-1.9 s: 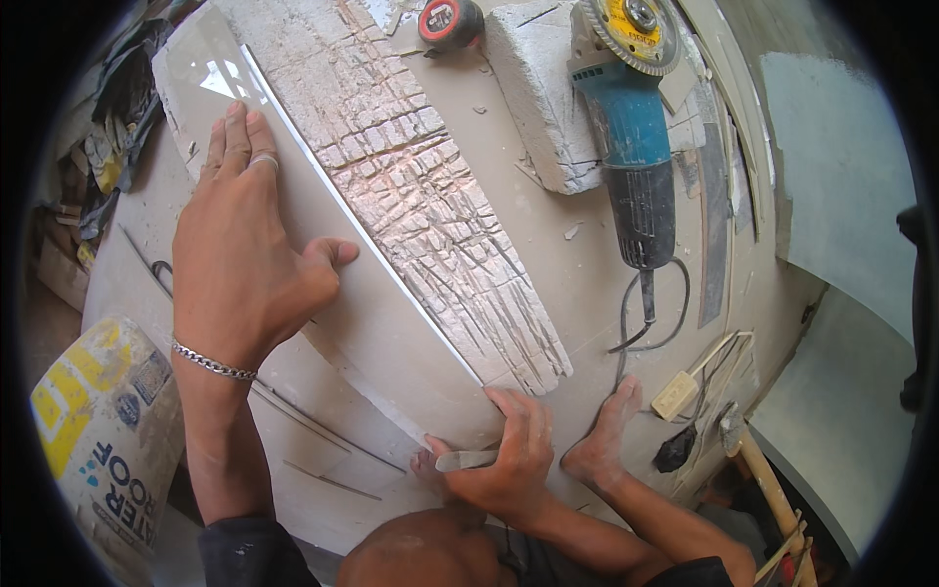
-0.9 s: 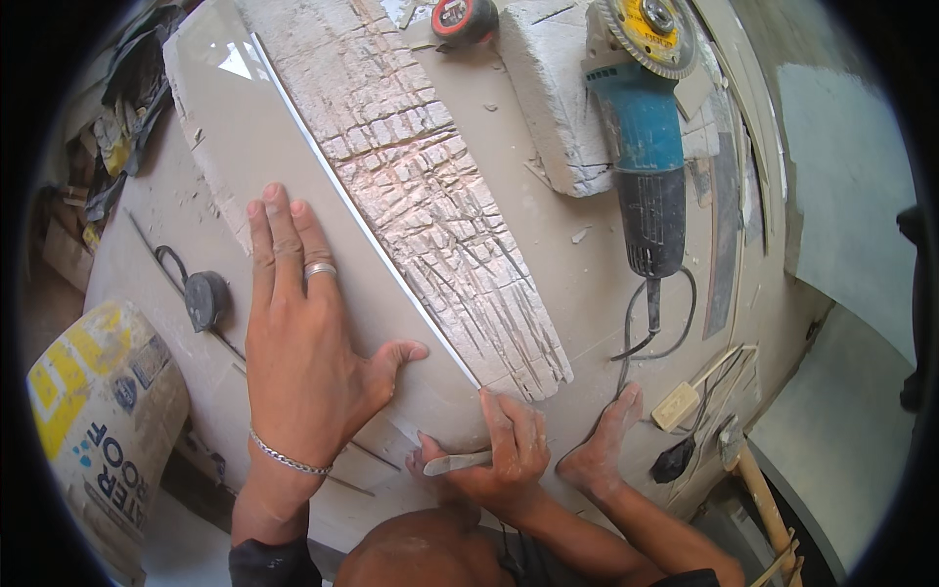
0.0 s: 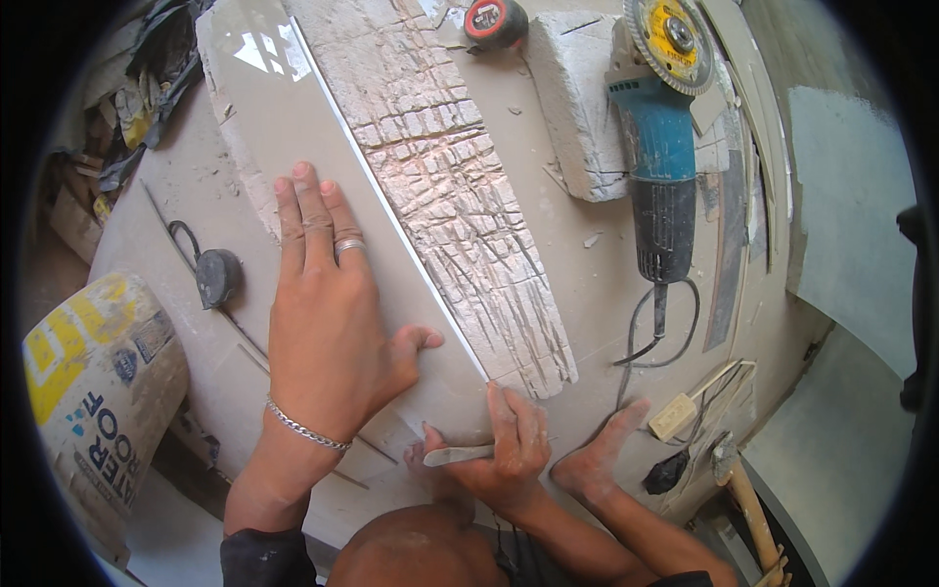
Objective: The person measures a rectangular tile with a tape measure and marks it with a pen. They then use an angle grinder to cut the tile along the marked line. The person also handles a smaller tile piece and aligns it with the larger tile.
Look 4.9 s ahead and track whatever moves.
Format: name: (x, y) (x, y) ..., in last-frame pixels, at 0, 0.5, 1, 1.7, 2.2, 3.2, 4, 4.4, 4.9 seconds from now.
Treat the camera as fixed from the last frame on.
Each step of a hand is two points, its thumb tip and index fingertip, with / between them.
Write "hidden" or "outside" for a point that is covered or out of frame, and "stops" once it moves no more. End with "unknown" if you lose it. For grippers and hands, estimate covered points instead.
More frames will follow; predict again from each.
long beige tile: (362, 247) (329, 169) (324, 175) (311, 188) (349, 225) (345, 227) (336, 206) (329, 212) (333, 214)
left hand: (405, 323)/(319, 192) (426, 328)/(330, 198) (430, 340)/(336, 215) (418, 339)/(326, 201) (404, 322)/(321, 188) (404, 321)/(319, 191) (414, 324)/(329, 194) (300, 93)/(228, 118) (307, 91)/(216, 114)

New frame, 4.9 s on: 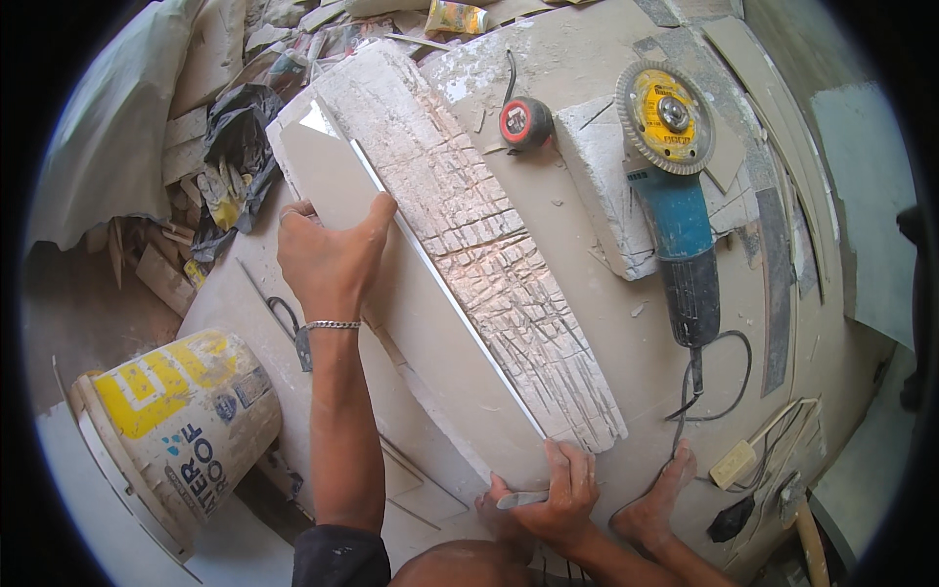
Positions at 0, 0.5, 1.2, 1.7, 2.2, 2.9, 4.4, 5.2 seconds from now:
long beige tile: (414, 302) (413, 303) (411, 316) (411, 319) (413, 320) (423, 332) (440, 329) (440, 337)
thin metal marking blade: (522, 499) (525, 499) (518, 503) (519, 501) (521, 499) (524, 500) (589, 458) (572, 470)
left hand: (380, 198)/(302, 213) (383, 201)/(307, 215) (363, 194)/(292, 205) (367, 196)/(302, 209) (365, 194)/(300, 207) (467, 386)/(414, 284) (466, 375)/(409, 280) (459, 372)/(402, 277)
right hand: (504, 481)/(548, 443) (504, 481)/(546, 444) (500, 479)/(545, 441) (500, 480)/(544, 441) (501, 480)/(545, 441) (502, 479)/(545, 441) (584, 466)/(583, 434) (572, 474)/(571, 453)

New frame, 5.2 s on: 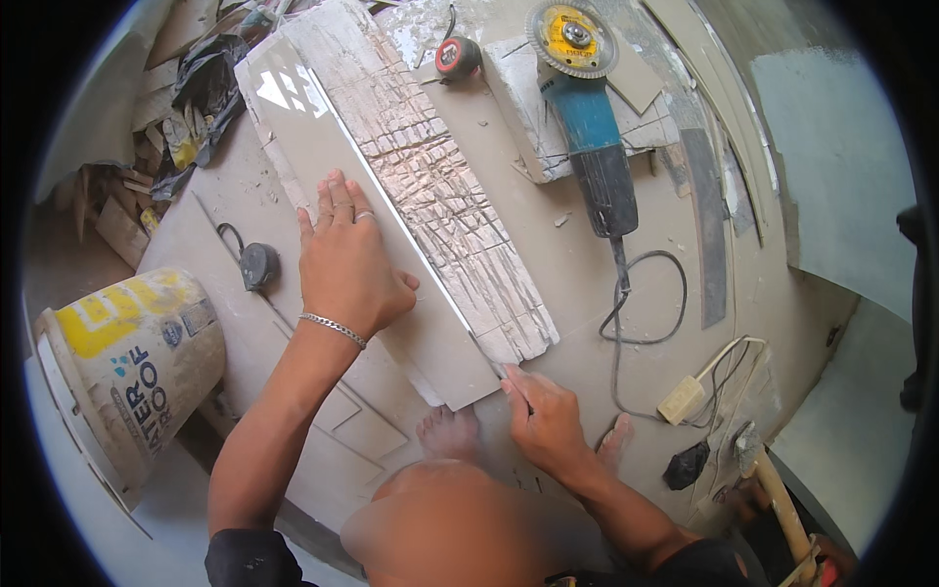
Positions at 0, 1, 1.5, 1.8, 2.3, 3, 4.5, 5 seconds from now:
long beige tile: (373, 242) (374, 239) (376, 240) (373, 239) (371, 234) (370, 241) (362, 221) (356, 214)
thin metal marking blade: (508, 382) (484, 349) (448, 290) (460, 313) (480, 282) (445, 294) (378, 184) (347, 135)
left hand: (390, 279)/(340, 186) (391, 280)/(341, 187) (392, 277)/(343, 186) (395, 276)/(343, 185) (397, 277)/(344, 185) (397, 276)/(344, 186) (397, 266)/(359, 186) (399, 269)/(370, 188)
right hand: (508, 385)/(505, 364) (484, 362)/(483, 337) (456, 316)/(455, 294) (459, 321)/(458, 303) (493, 316)/(488, 286) (459, 335)/(452, 298) (383, 198)/(391, 178) (356, 153)/(362, 141)

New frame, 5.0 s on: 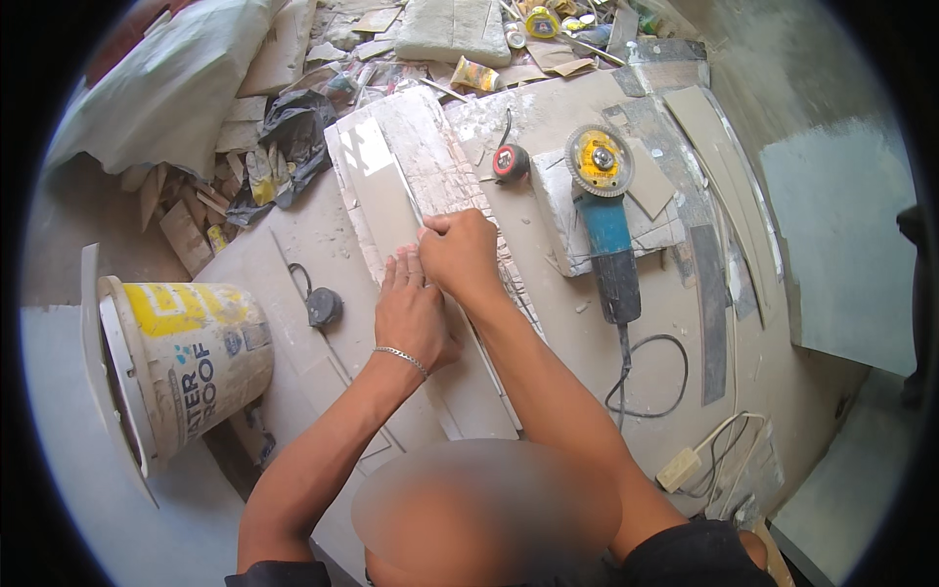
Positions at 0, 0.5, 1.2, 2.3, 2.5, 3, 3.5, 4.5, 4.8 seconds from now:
thin metal marking blade: (418, 216) (410, 197) (401, 174) (436, 251) (491, 365) (415, 173) (402, 174) (527, 355) (468, 304)
right hand: (425, 233)/(429, 223) (415, 218)/(418, 211) (403, 192)/(409, 183) (439, 268)/(443, 266) (495, 378)/(493, 363) (423, 194)/(426, 188) (405, 185)/(412, 185) (531, 384)/(529, 364) (478, 324)/(477, 310)

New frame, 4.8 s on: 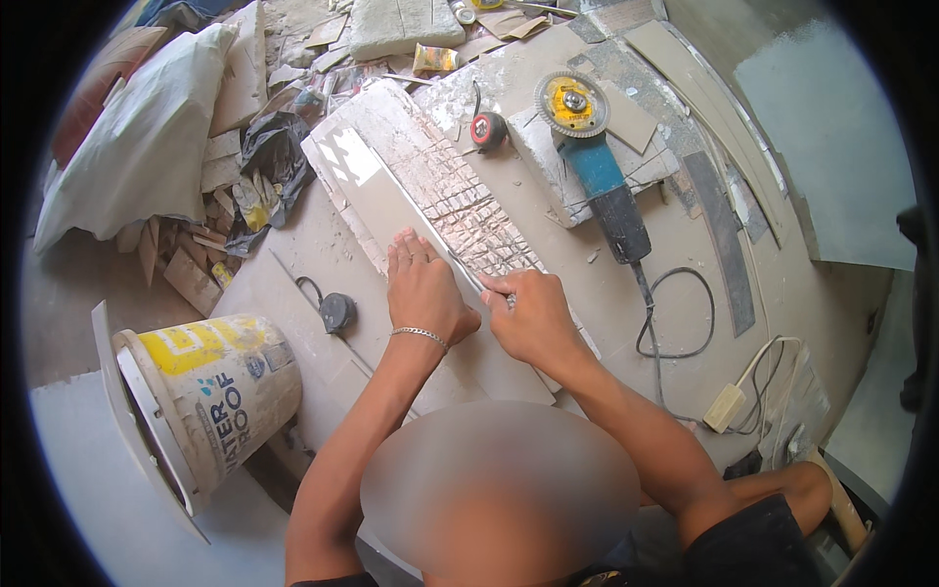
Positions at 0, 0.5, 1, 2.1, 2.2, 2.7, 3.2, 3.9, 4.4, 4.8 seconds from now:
thin metal marking blade: (475, 276) (567, 400) (486, 289) (509, 329) (505, 321) (513, 338) (496, 319) (468, 285) (456, 262) (592, 367)
left hand: (463, 306)/(414, 241) (459, 310)/(412, 242) (459, 309)/(410, 240) (455, 307)/(410, 238) (458, 307)/(409, 238) (453, 308)/(410, 239) (456, 308)/(406, 236) (460, 294)/(407, 236) (447, 289)/(407, 231) (461, 301)/(408, 229)
right hand: (489, 293)/(486, 280) (572, 406)/(569, 389) (501, 307)/(496, 289) (523, 346)/(516, 325) (518, 342)/(511, 321) (519, 350)/(515, 340) (508, 340)/(505, 322) (474, 301)/(473, 279) (465, 281)/(463, 270) (568, 398)/(580, 378)

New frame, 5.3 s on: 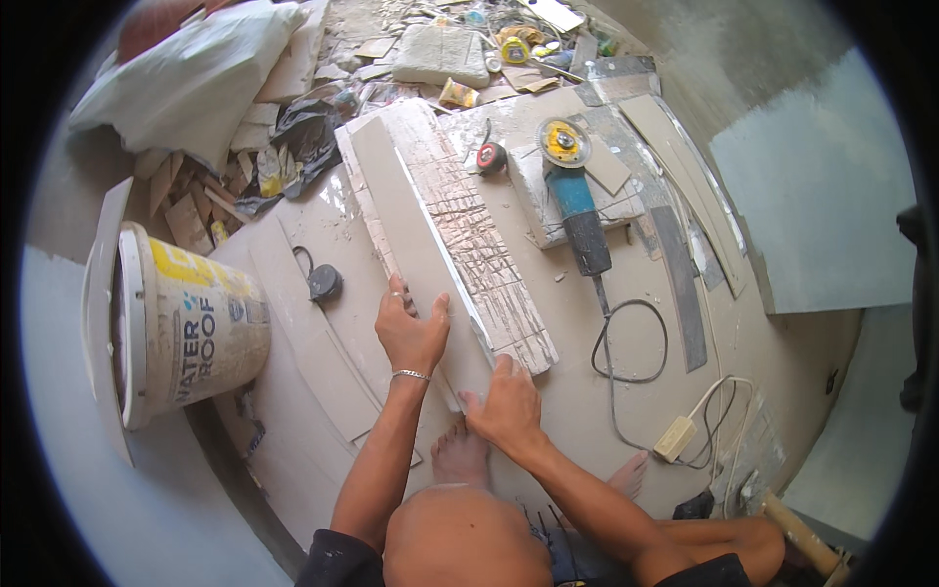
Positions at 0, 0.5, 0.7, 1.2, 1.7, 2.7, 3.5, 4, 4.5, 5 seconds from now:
long beige tile: (415, 257) (382, 283) (338, 307) (317, 362) (312, 357) (326, 344) (319, 360) stops
thin metal marking blade: (487, 352) (471, 387) (461, 403) (392, 388) stops
narrow white tile strip: (452, 269) (452, 269) (452, 269) (452, 269) (452, 269) hidden (437, 238) (433, 247) (436, 256) (427, 243)
left hand: (445, 298)/(399, 280) (423, 292)/(379, 287) (381, 336)/(331, 320) (357, 392)/(309, 380) (352, 395)/(308, 383) (370, 348)/(325, 353) (508, 292)/(461, 256) (478, 249)/(437, 213) (442, 188)/(400, 164) (474, 297)/(426, 276)
right hand: (468, 390)/(497, 369) (439, 417)/(457, 406) (442, 423)/(452, 412) (396, 409)/(406, 394) (444, 339)/(433, 279) (446, 358)/(399, 347) (564, 376)/(525, 361) (576, 331)/(565, 297) (600, 313)/(596, 284) (545, 283)/(540, 256)

